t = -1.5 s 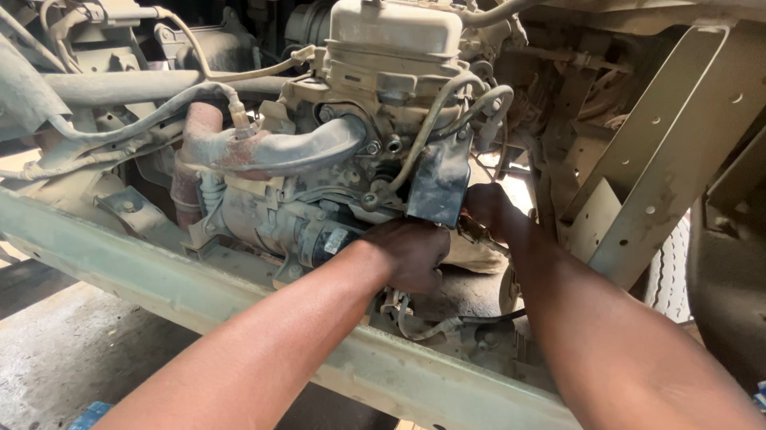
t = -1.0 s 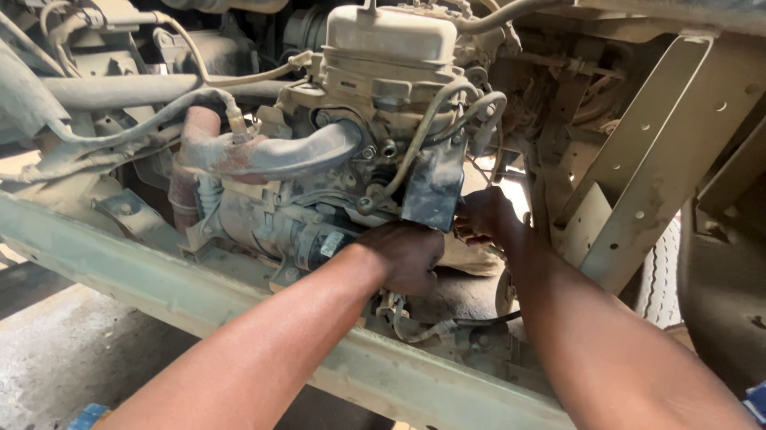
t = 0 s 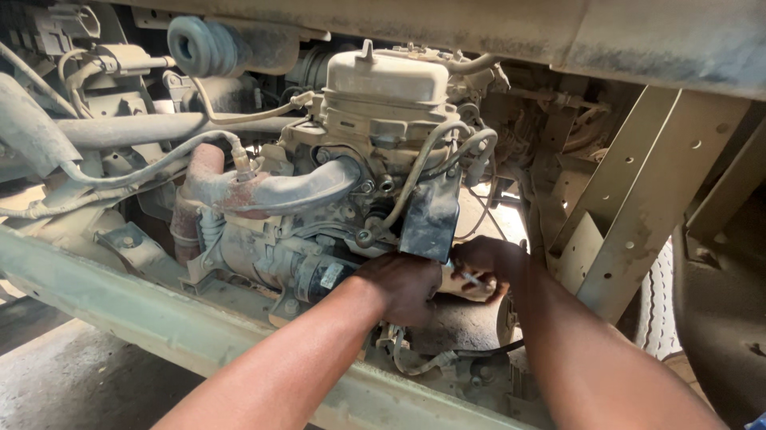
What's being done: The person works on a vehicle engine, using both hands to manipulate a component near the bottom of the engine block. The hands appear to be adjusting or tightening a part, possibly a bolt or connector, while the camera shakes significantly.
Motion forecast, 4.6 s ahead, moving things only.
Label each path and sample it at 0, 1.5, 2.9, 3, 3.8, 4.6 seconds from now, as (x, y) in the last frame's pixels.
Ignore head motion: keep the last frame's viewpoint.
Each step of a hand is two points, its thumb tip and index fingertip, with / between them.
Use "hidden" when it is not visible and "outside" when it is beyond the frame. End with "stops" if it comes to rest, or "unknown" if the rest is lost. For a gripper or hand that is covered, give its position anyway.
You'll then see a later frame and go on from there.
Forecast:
metal wrench: (468, 277) (465, 262) (472, 265) (470, 263) (460, 260) (459, 257)
right hand: (455, 262)/(451, 269) (451, 237)/(450, 244) (449, 228)/(449, 238) (448, 231)/(450, 235) (454, 236)/(449, 235) (450, 236)/(452, 247)

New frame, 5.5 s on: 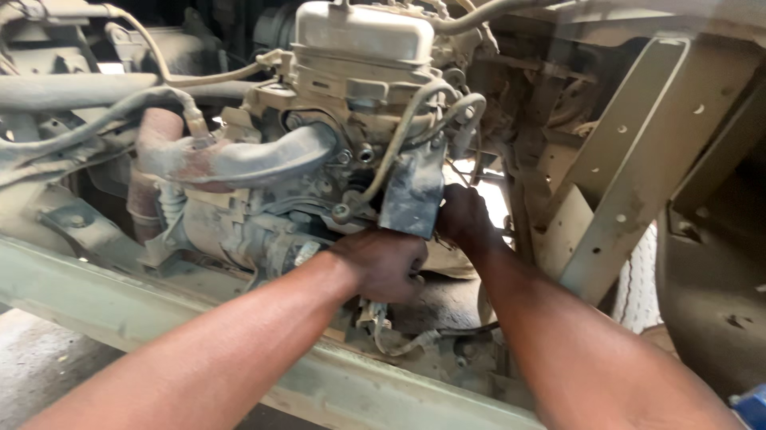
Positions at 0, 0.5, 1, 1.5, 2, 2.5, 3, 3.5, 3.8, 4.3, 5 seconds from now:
metal wrench: hidden hidden hidden hidden hidden hidden (445, 245) (437, 244) (447, 238) (452, 211) (441, 236)
right hand: (432, 201)/(436, 195) (434, 206)/(440, 207) (425, 212)/(431, 211) (435, 215)/(442, 207) (448, 206)/(451, 202) (427, 203)/(436, 225) (430, 217)/(435, 227) (413, 212)/(415, 223) (425, 221)/(429, 231) (436, 185)/(437, 197) (421, 201)/(420, 212)

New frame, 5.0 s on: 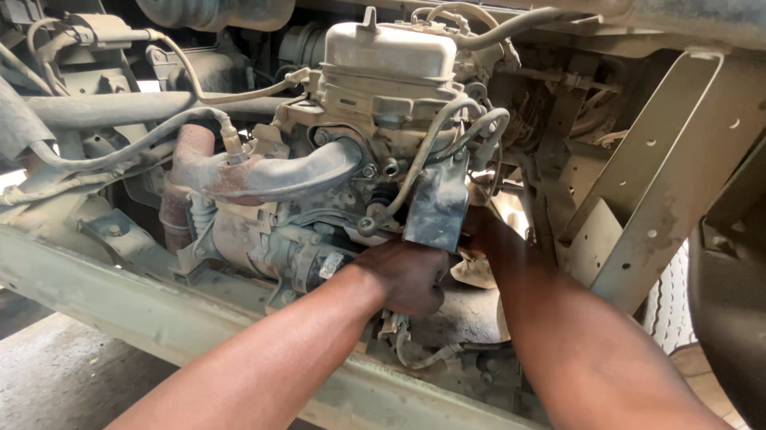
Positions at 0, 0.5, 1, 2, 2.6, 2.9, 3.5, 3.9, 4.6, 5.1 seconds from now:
metal wrench: (462, 246) (455, 261) (463, 240) (457, 269) (481, 190) (472, 240) (458, 254) (476, 181) (462, 263) (478, 203)
right hand: (442, 211)/(441, 221) (440, 247)/(440, 256) (466, 222)/(465, 232) (436, 240)/(438, 262) (483, 151)/(480, 172) (456, 203)/(455, 214) (446, 242)/(450, 250) (482, 161)/(472, 168) (438, 236)/(441, 255) (474, 192)/(472, 200)

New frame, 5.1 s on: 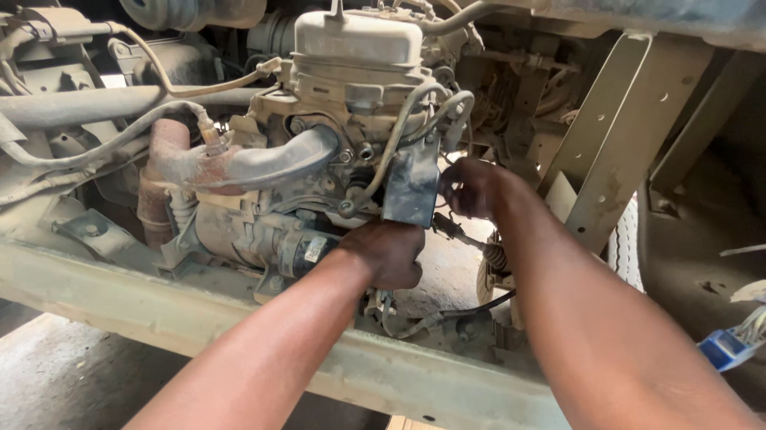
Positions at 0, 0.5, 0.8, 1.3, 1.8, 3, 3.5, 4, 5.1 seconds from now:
metal wrench: (451, 188) (438, 217) (439, 243) (448, 169) (427, 203) (440, 182) (435, 224) (439, 215) (437, 244)
left hand: (413, 272)/(409, 261) (417, 271)/(412, 261) (417, 272)/(414, 258) (431, 269)/(415, 256) (425, 264)/(416, 248) (426, 270)/(419, 253) (426, 270)/(421, 250) (422, 267)/(414, 251) (410, 268)/(414, 258)
right hand: (447, 177)/(445, 184) (434, 193)/(432, 197) (419, 228)/(424, 240) (462, 146)/(446, 161) (433, 181)/(433, 191) (440, 159)/(438, 166) (425, 226)/(431, 230) (430, 201)/(435, 217) (428, 239)/(426, 246)

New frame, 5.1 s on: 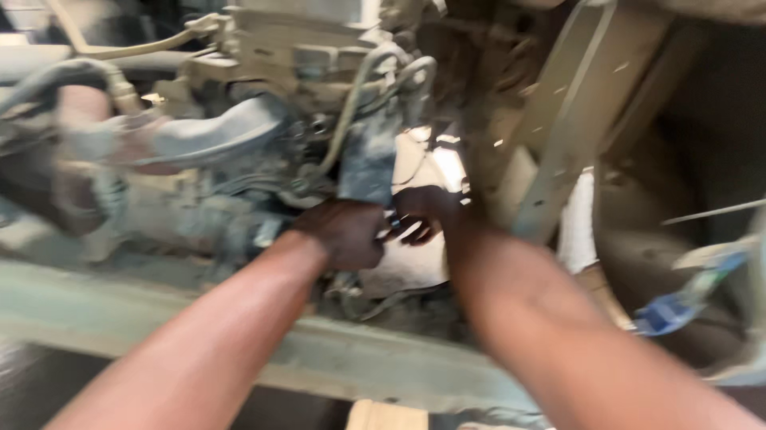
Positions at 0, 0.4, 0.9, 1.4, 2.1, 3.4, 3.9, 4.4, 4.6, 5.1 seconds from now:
metal wrench: (401, 227) (402, 184) (404, 155) (395, 183) (390, 196) (393, 194) (397, 196) (396, 198) (395, 196) (400, 207)
left hand: (369, 255)/(374, 244) (379, 251)/(372, 242) (382, 254)/(375, 242) (385, 253)/(372, 241) (386, 252)/(378, 237) (385, 258)/(373, 245) (388, 262)/(377, 245) (389, 262)/(378, 244) (387, 263)/(376, 245) (383, 265)/(376, 244)
right hand: (392, 223)/(389, 230) (394, 173)/(403, 183) (400, 141)/(404, 139) (388, 159)/(391, 173) (385, 191)/(380, 198) (421, 227)/(407, 207) (429, 226)/(406, 207) (398, 229)/(391, 207) (418, 229)/(397, 205) (393, 224)/(388, 202)

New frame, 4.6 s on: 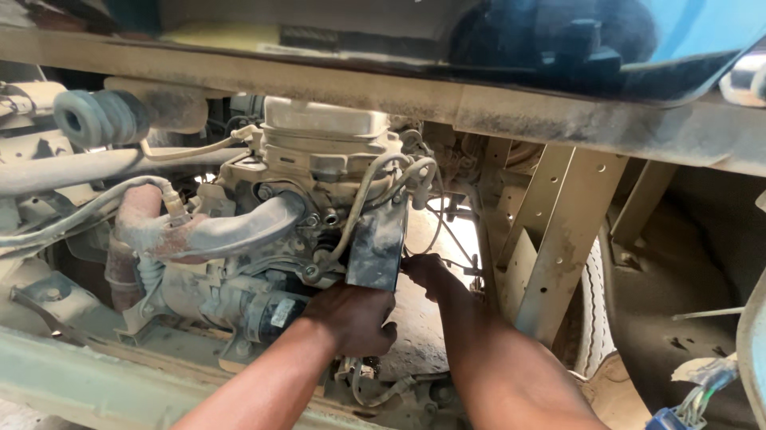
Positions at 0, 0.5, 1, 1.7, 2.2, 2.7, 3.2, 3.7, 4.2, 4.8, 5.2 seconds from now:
metal wrench: (406, 263) (410, 274) (407, 292) hidden hidden (407, 298) (417, 244) (417, 269) (417, 291) (413, 237) (403, 257)
left hand: (387, 339)/(378, 319) (383, 341)/(378, 318) (384, 332)/(380, 308) (380, 333)/(378, 316) (375, 333)/(373, 316) (375, 330)/(378, 315) (410, 365)/(400, 353) (405, 358)/(397, 355) (409, 337)/(400, 322) (401, 344)/(397, 335) (397, 341)/(394, 335)
right hand: (427, 296)/(407, 272) (402, 291)/(398, 269) (392, 267)/(393, 282) (396, 244)/(401, 248) (392, 248)/(387, 250) (395, 293)/(399, 303) (416, 229)/(412, 236) (387, 263)/(383, 259) (392, 281)/(397, 290) (420, 218)/(415, 224) (405, 269)/(405, 269)

